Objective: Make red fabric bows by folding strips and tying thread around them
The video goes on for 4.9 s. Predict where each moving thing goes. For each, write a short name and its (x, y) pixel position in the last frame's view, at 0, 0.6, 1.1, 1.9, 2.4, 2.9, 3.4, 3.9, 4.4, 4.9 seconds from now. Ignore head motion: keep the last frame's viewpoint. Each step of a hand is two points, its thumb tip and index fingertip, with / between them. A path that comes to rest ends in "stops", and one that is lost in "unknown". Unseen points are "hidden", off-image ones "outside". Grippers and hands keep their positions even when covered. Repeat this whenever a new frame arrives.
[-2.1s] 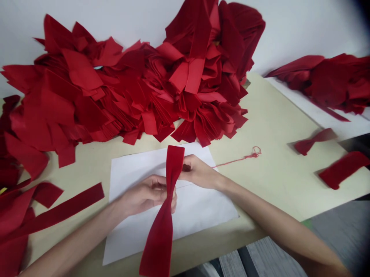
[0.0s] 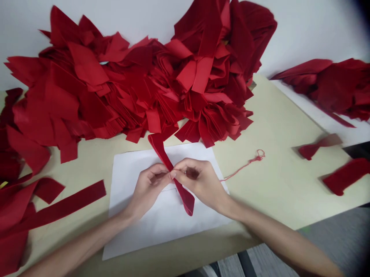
folded red fabric bow: (173, 173) (172, 171) (173, 173) (176, 179) (176, 179) (174, 183) (175, 195) (178, 241) (169, 217) (165, 192)
red thread with needle: (236, 172) (236, 172) (236, 171) (239, 170) (238, 171) (240, 170) (240, 169) (236, 169) (237, 173) (226, 181)
left hand: (176, 173)/(173, 177) (173, 173)/(172, 175) (174, 175)/(172, 175) (176, 176)/(174, 177) (176, 178)/(174, 179) (174, 176)/(178, 176) (175, 191)/(179, 193) (185, 232)/(182, 229) (173, 214)/(178, 212) (171, 188)/(169, 193)
right hand: (173, 173)/(172, 178) (174, 170)/(176, 177) (174, 171)/(177, 177) (177, 174)/(181, 178) (178, 177)/(180, 182) (179, 175)/(181, 176) (182, 185)/(181, 182) (187, 220)/(187, 225) (188, 200)/(188, 206) (190, 208)/(190, 225)

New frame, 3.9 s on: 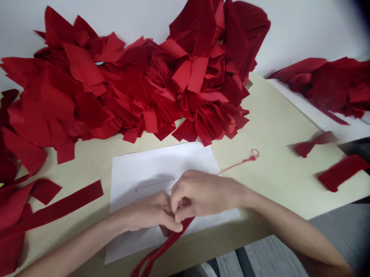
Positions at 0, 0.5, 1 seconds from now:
folded red fabric bow: (173, 238) (165, 214) (161, 191)
red thread with needle: (231, 167) (231, 170) (221, 178)
left hand: (180, 229)/(178, 226) (169, 212)/(173, 209) (167, 187)/(165, 191)
right hand: (182, 217)/(183, 223) (183, 198)/(184, 204) (185, 205)/(185, 222)

